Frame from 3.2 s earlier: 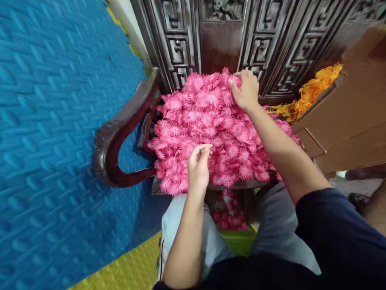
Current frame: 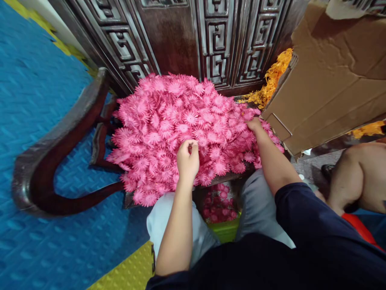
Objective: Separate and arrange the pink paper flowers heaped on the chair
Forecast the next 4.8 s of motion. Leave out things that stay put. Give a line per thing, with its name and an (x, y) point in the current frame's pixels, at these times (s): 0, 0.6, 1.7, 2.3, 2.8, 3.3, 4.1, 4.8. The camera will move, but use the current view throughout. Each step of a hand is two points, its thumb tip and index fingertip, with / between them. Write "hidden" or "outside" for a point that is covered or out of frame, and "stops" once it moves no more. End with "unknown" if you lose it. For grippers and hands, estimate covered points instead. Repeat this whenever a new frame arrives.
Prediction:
pink paper flower: hidden hidden hidden hidden hidden (278, 151) (207, 141) (212, 142)
left hand: (195, 143)/(198, 144) (189, 140)/(193, 141) (198, 142)/(200, 143) (202, 143)/(204, 144) (204, 143)/(207, 145) (209, 145)/(212, 146) (205, 142)/(202, 139) (211, 144)/(210, 140)

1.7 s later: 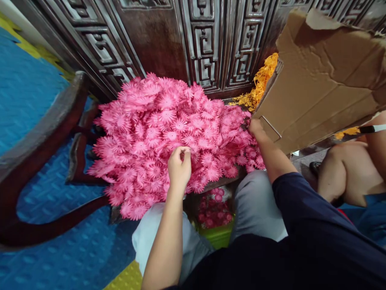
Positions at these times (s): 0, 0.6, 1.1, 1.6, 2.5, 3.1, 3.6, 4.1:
pink paper flower: hidden hidden hidden (269, 153) (196, 151) (202, 151) (200, 154) (197, 153)
left hand: (188, 150)/(191, 151) (192, 151)/(194, 151) (194, 151)/(197, 152) (200, 153)/(203, 154) (194, 152)/(191, 148) (201, 152)/(200, 149) (199, 153)/(200, 156) (192, 152)/(195, 154)
right hand: (249, 125)/(248, 124) (246, 106)/(248, 107) (233, 110)/(234, 106) (263, 154)/(267, 158) (200, 157)/(204, 152) (205, 155)/(202, 152) (200, 159)/(203, 153) (199, 160)/(201, 153)

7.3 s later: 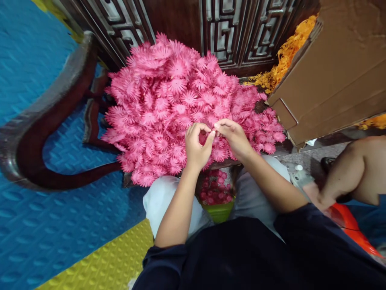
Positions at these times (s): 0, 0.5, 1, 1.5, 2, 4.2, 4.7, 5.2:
pink paper flower: (214, 129) (298, 85) (280, 116) hidden hidden hidden hidden hidden
left hand: (214, 130)/(210, 132) (194, 126)/(196, 123) (200, 128)/(202, 129) (239, 149)/(237, 141) (231, 154)/(234, 146) unknown
right hand: (214, 126)/(216, 127) (313, 89)/(307, 92) (285, 111)/(284, 112) (276, 114)/(272, 117) (261, 115)/(261, 113) unknown

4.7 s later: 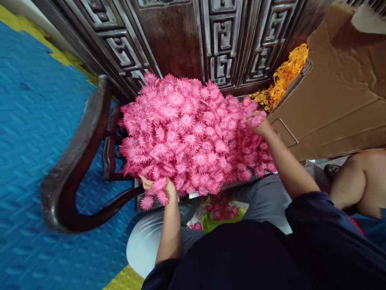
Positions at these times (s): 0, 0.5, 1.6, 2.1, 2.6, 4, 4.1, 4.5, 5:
heap of pink paper flowers: (187, 135) (188, 138) (193, 140) (192, 142) (192, 142) (192, 147) (193, 147) (194, 146) (198, 148)
right hand: (245, 120)/(244, 120) (199, 115)/(195, 111) (214, 125)/(213, 114) (229, 90)/(234, 84) (179, 93)/(182, 86) (236, 74)/(233, 80) unknown

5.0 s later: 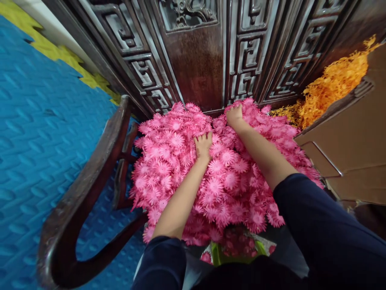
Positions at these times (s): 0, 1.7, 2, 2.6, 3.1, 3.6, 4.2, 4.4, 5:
heap of pink paper flowers: (214, 168) (223, 189) (223, 189) (223, 189) (221, 165) (220, 166) (216, 166) stops
pink paper flower: hidden (242, 168) (213, 183) (180, 189) (162, 197) (144, 198) (183, 174) (199, 180) (232, 196)
left hand: (209, 146)/(210, 133) (235, 169)/(231, 162) (201, 186)/(204, 186) (164, 197)/(170, 196) (146, 202)/(152, 206) (124, 210)/(132, 209) (174, 177)/(176, 177) (190, 184)/(189, 177) (224, 190)/(219, 189)
right hand: (227, 118)/(228, 113) (244, 172)/(246, 172) (245, 177)/(240, 175) (217, 180)/(220, 155) (199, 231)/(188, 225) (189, 215)/(193, 207) (200, 145)/(203, 126) (217, 188)/(217, 182) (244, 208)/(240, 196)

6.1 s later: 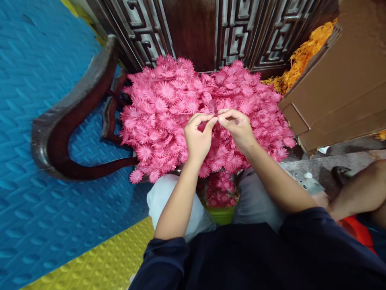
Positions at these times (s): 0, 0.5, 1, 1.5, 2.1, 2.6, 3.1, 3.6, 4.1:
pink paper flower: (213, 110) (212, 111) (214, 110) (210, 112) (165, 93) (189, 102) (209, 114) stops
pink paper flower: hidden hidden hidden hidden (236, 100) (221, 122) (222, 112) stops
left hand: (216, 117)/(216, 120) (213, 115)/(214, 118) (217, 117)/(216, 116) (215, 119)/(213, 121) (174, 99)/(174, 103) (194, 104)/(188, 108) (213, 120)/(207, 120) (217, 119)/(210, 115) (215, 119)/(206, 114)
right hand: (219, 120)/(220, 120) (221, 120)/(221, 119) (222, 116)/(223, 116) (222, 114)/(222, 116) (243, 101)/(241, 105) (228, 112)/(228, 114) (212, 122)/(213, 128) (220, 115)/(221, 123) (216, 120)/(217, 120)

